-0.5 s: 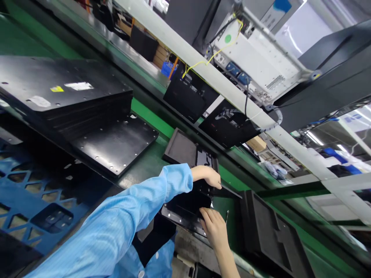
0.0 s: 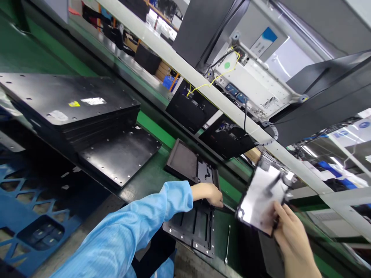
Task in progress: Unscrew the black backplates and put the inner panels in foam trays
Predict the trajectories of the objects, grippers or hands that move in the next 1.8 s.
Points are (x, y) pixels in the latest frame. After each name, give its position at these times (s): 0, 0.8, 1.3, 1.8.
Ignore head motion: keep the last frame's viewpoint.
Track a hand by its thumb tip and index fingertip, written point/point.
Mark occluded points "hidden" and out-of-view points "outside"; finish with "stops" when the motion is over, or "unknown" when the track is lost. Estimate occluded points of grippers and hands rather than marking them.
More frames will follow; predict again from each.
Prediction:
black backplate with two white labels: (200, 210) (193, 205) (190, 209) (194, 217)
black and silver display panel: (264, 195) (197, 161) (185, 160) (185, 160)
left hand: (223, 206)/(219, 205) (217, 230)/(209, 224) (209, 229)/(207, 225) (202, 236)/(207, 226)
right hand: (275, 209)/(274, 211) (199, 152)/(202, 152) (206, 170)/(207, 169) (217, 225)/(215, 220)

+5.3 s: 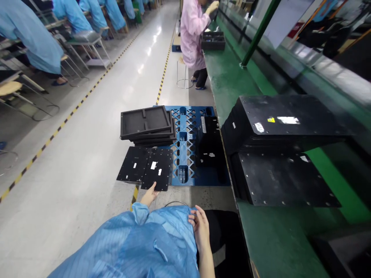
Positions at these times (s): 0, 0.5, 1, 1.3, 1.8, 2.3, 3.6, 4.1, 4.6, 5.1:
black backplate with torn corner sticker: (287, 179) (287, 179) (287, 179) (285, 193) (252, 239) outside outside stops
left hand: (163, 190)/(158, 181) (165, 183)/(159, 175) (212, 188)/(209, 170) (255, 209)/(275, 199) (215, 236)/(239, 255) outside outside outside outside outside
right hand: (197, 211)/(195, 207) (200, 214)/(197, 209) (204, 220)/(199, 213) (208, 233)/(201, 222) (277, 277)/(259, 248) outside outside outside outside outside

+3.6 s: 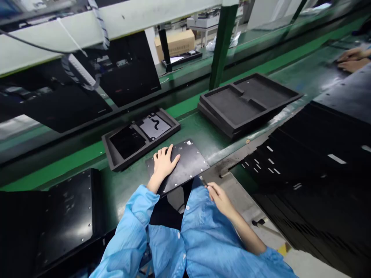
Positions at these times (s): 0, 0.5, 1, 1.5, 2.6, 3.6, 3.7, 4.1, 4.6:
small silver wrench: (205, 184) (209, 183) (206, 180) (205, 177) (199, 179) (200, 181) (198, 188) (202, 175) (204, 179)
left hand: (178, 156)/(172, 146) (184, 149)/(180, 144) (184, 149)/(179, 144) (184, 149)/(179, 144) (184, 149)/(178, 143) (190, 182)/(189, 162) (191, 181)/(189, 162) (184, 148)/(179, 143) (185, 147)/(180, 143)
right hand: (209, 186)/(206, 187) (205, 182)/(202, 184) (205, 182)/(202, 182) (207, 179)/(205, 185) (202, 182)/(203, 189) (206, 184)/(209, 190) (203, 185)/(206, 192) (206, 178)/(207, 184) (206, 181)/(204, 183)

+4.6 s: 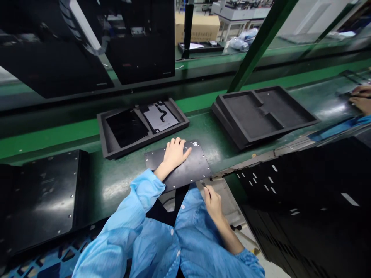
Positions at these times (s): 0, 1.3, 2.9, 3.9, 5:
black backplate with torn corner sticker: (179, 164) (179, 164) (172, 139) (176, 144) (185, 156)
black and silver display panel: hidden hidden (171, 161) (145, 71) (116, 127)
small silver wrench: (205, 187) (204, 187) (195, 151) stops
left hand: (190, 149)/(185, 143) (184, 184)/(194, 164) (176, 133)/(173, 136) (183, 137)/(184, 135) (191, 166)/(193, 157)
right hand: (205, 189)/(202, 189) (207, 184)/(209, 188) (184, 176)/(175, 167) (172, 56)/(183, 79) (201, 146)/(203, 144)

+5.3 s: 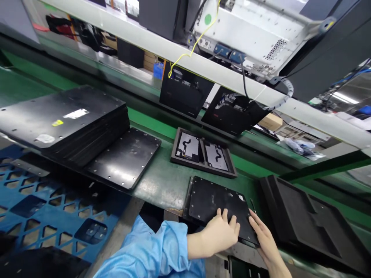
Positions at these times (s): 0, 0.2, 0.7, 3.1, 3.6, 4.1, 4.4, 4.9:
plain black backplate: (126, 158) (126, 158) (126, 158) hidden hidden hidden hidden (132, 164)
left hand: (234, 229)/(237, 222) (231, 233)/(235, 225) (226, 232)/(229, 226) outside unknown
right hand: (249, 216)/(247, 208) (247, 220)/(246, 212) (240, 217)/(239, 210) (119, 240)/(121, 237) (131, 231)/(131, 230) (138, 225)/(136, 225) (138, 224)/(136, 225) (151, 222)/(145, 219)

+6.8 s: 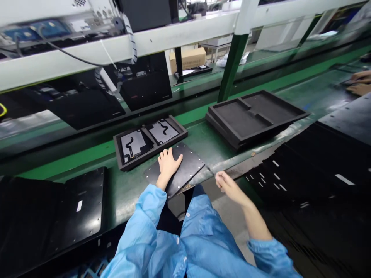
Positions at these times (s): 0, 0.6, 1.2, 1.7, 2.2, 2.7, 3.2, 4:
plain black backplate: (174, 168) (177, 175) (177, 175) (177, 175) (176, 174) (168, 157) (158, 158) (158, 159)
small silver wrench: (213, 174) (211, 194) (207, 191) (205, 189) (201, 188) (200, 149) (194, 153) (194, 153)
left hand: (181, 155)/(172, 148) (184, 162)/(178, 155) (183, 162)/(178, 155) (191, 182)/(183, 162) (183, 190)/(186, 169) (167, 153)/(173, 150) (165, 148)/(169, 151) (169, 150)/(166, 153)
right hand: (216, 175)/(215, 180) (206, 194)/(201, 194) (205, 194)/(199, 192) (206, 193)/(205, 198) (208, 189)/(210, 196) (202, 161)/(200, 153) (181, 185)/(171, 178) unknown

